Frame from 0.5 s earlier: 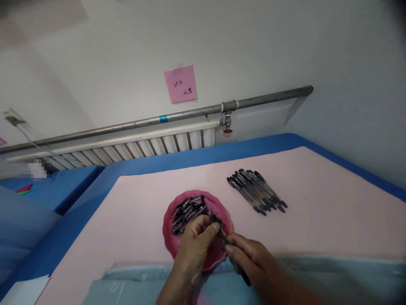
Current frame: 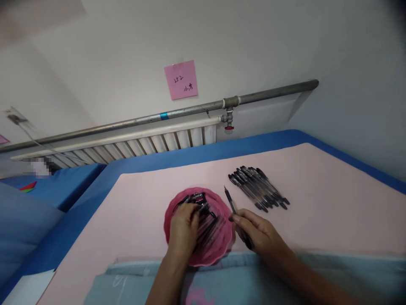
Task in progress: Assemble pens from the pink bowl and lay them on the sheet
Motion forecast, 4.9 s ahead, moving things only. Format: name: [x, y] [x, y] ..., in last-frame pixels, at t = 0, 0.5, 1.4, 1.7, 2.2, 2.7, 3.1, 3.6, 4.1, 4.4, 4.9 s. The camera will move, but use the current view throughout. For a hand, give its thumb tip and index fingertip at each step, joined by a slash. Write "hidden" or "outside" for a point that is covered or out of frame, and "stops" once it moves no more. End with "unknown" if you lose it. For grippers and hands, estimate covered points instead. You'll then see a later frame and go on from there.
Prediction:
black gel pen: [237, 217] [238, 218] [236, 220] [235, 220] [235, 221] [232, 232] [230, 235] stops
small pen tip cone: hidden hidden hidden hidden hidden [196, 217] [198, 221] [201, 223] [204, 222] stops
left hand: [195, 211]/[202, 206] [180, 212]/[188, 208] unknown
right hand: [233, 215]/[240, 228] [233, 216]/[238, 228] [232, 218]/[236, 230] [231, 218]/[236, 231] [231, 221]/[233, 232] [228, 236]/[220, 230] [228, 236]/[222, 234] [231, 240]/[224, 237] [230, 238]/[226, 246] stops

